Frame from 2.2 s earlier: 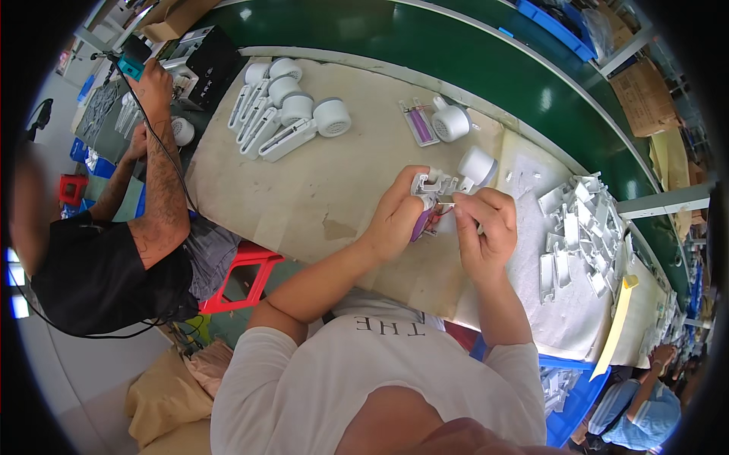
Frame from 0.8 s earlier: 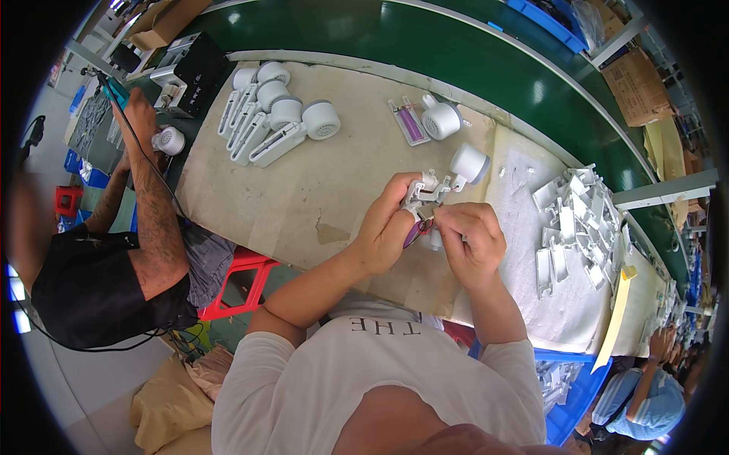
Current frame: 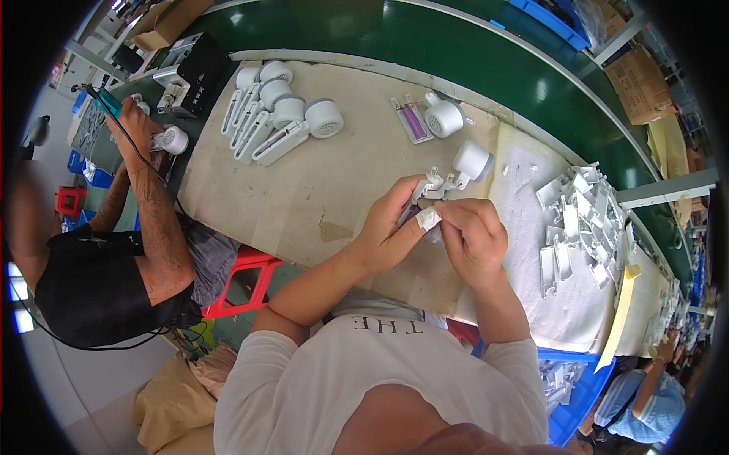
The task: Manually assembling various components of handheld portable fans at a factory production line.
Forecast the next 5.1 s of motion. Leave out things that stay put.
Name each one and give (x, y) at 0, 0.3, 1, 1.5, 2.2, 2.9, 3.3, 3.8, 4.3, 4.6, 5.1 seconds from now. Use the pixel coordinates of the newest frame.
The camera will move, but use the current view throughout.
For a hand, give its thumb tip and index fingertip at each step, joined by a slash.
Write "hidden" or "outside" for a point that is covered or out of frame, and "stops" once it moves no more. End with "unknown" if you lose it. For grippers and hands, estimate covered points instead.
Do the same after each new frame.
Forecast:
white handheld fan with purple battery: (424, 205) (424, 206) (435, 217) (429, 216) (458, 209) (453, 221) (460, 229) (421, 160) (410, 157) (410, 167) (402, 165)
white plastic handle cover: hidden hidden hidden hidden hidden hidden hidden (573, 219) (475, 214) (439, 209) (481, 180)
left hand: (426, 216)/(431, 182) (426, 213)/(431, 181) (426, 207)/(437, 186) (411, 171)/(434, 171) (417, 200)/(431, 195) (429, 235)/(430, 213) (420, 248)/(417, 233) (413, 168)/(430, 170) (409, 171)/(420, 168) (411, 180)/(423, 176) (410, 178)/(420, 169)
right hand: (442, 215)/(443, 207) (441, 216)/(442, 208) (439, 218)/(439, 182) (432, 246)/(457, 182) (492, 209)/(491, 188) (479, 236)/(463, 192) (451, 237)/(435, 199) (565, 221)/(583, 207) (458, 228)/(475, 197) (428, 218)/(442, 196) (471, 179)/(482, 153)

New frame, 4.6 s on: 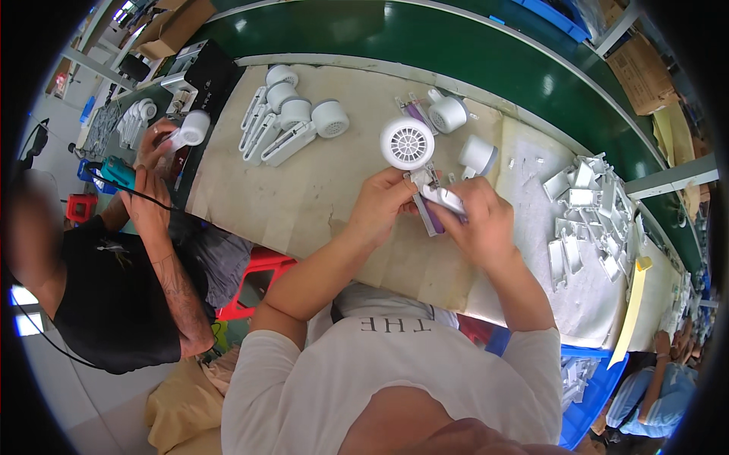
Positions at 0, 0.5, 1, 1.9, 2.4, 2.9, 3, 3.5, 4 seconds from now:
white handheld fan with purple battery: (412, 159) (406, 158) (386, 161) (348, 161) (338, 154) (296, 122) (282, 131) stops
white handheld fan with purple battery: (442, 113) (442, 113) (442, 113) (442, 113) (442, 115) (441, 103) (437, 99) (427, 155) (445, 179)
white plastic handle cover: (445, 201) (486, 172) (425, 189) (404, 193) hidden hidden hidden hidden hidden
assembled white handheld fan: (311, 129) (311, 129) (311, 129) (311, 129) (311, 129) (294, 95) (287, 101) stops
left hand: (417, 175)/(428, 171) (415, 172)/(425, 164) (398, 176)/(403, 159) (377, 177)/(373, 144) (328, 169)/(326, 149) (297, 134)/(290, 114) (318, 134)/(309, 108) (359, 145)/(401, 141) (402, 190)/(410, 184)
right hand: (434, 211)/(447, 189) (476, 171)/(485, 145) (426, 183)/(426, 158) (416, 215)/(438, 210) (462, 129)/(468, 102) (455, 118)/(459, 81) (454, 122)/(452, 75) (456, 176)/(448, 121) (477, 178)/(462, 165)

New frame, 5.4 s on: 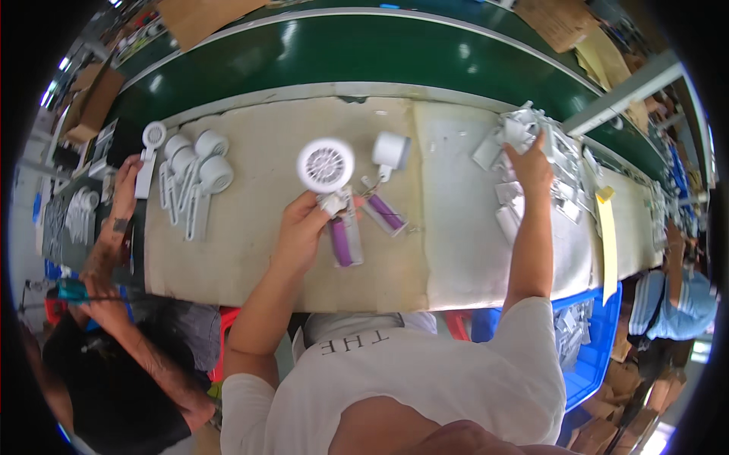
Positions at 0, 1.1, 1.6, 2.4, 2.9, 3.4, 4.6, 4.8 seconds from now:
white handheld fan with purple battery: (329, 188) (245, 207) (232, 222) (367, 167) (360, 205) (359, 219) (406, 242) (329, 200)
white plastic handle cover: (519, 136) (309, 197) (319, 215) (217, 221) (217, 221) (217, 221) hidden hidden
white handheld fan with purple battery: (387, 165) (387, 165) (387, 165) (377, 163) (379, 196) (388, 202) (386, 243) (316, 201)
left hand: (332, 202)/(345, 188) (293, 196)/(281, 178) (276, 219)/(262, 182) (309, 191)/(298, 161) (312, 177)/(344, 188) (337, 212)/(353, 205) (361, 256)/(362, 245) (318, 219)/(331, 210)
right hand: (505, 146)/(545, 133) (319, 212)/(297, 173) (335, 223)/(353, 214) (405, 168)/(380, 137) (404, 164)/(384, 151) (423, 199)/(410, 178) (411, 249)/(395, 215) (502, 215)/(507, 199)

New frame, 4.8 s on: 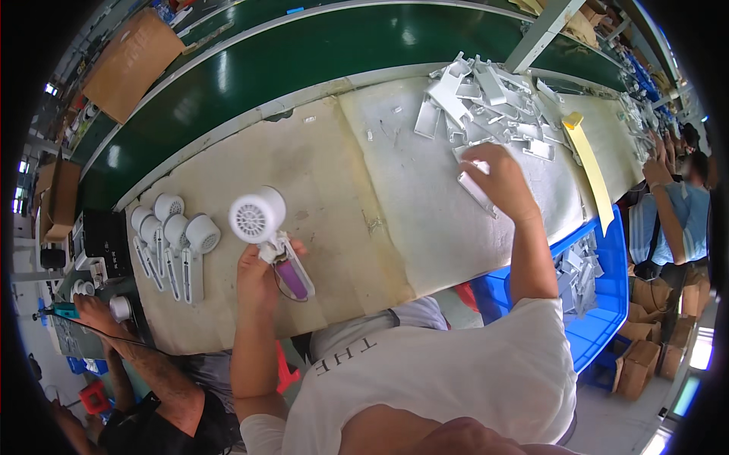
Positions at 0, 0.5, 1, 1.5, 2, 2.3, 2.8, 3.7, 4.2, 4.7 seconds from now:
white handheld fan with purple battery: (172, 247) (172, 247) (172, 247) (172, 247) (172, 247) (172, 247) (172, 247) (172, 247) (139, 228) (152, 232)
white handheld fan with purple battery: (265, 232) (273, 214) (251, 222) (244, 220) (225, 246) (210, 254) (209, 251) (197, 230) (158, 221) (160, 240)
white plastic handle cover: (477, 189) (475, 182) (393, 194) (308, 215) (233, 248) (223, 257) (240, 252) hidden hidden hidden
assembled white handheld fan: (165, 217) (165, 217) (165, 217) (165, 217) (165, 217) (165, 217) (165, 217) (165, 217) (130, 221) (144, 229)
white handheld fan with purple battery: (265, 232) (270, 216) (247, 224) (241, 222) (223, 248) (209, 255) (209, 252) (221, 243) (179, 228) (166, 249)
left hand: (273, 248)/(285, 234) (286, 227)/(294, 204) (262, 226)/(272, 203) (256, 224)/(257, 200) (251, 238)/(235, 219) (234, 245)/(219, 225) (225, 251)/(219, 226) (215, 257)/(186, 237) (178, 247)/(152, 231) (226, 356)/(258, 332)
right hand: (459, 180)/(460, 162) (475, 188)/(475, 170) (424, 198)/(418, 183) (343, 214)/(319, 177) (284, 239)/(250, 214) (274, 243)/(246, 208) (282, 247)/(301, 228) (309, 214)/(300, 205) (306, 212)/(297, 205) (298, 219)/(295, 214)

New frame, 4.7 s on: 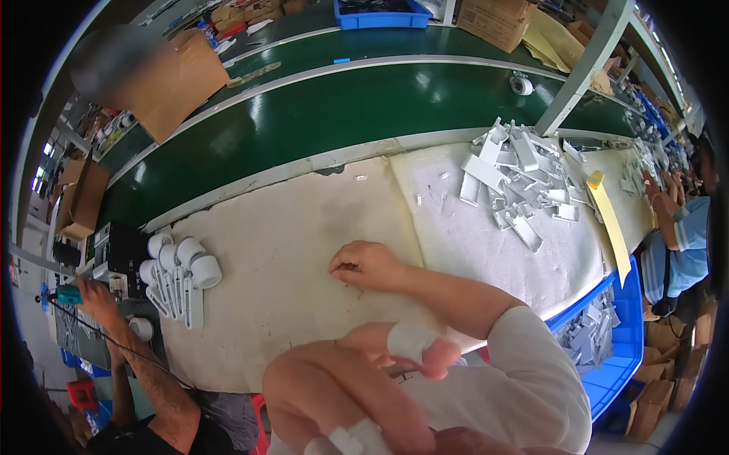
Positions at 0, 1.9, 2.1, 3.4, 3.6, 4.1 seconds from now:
white handheld fan with teal battery: (521, 84) (480, 64) (457, 77) (213, 357) (212, 355) (205, 373)
left hand: (325, 425)/(353, 401) (438, 238)/(445, 219) (416, 205)/(430, 199) (306, 255)/(318, 236) (303, 260)/(312, 241) (296, 262)/(310, 244)
right hand: (340, 275)/(337, 270) (496, 68)/(485, 54) (492, 74)/(468, 51) (347, 233)/(336, 221) (346, 239)/(334, 229) (346, 240)/(332, 234)

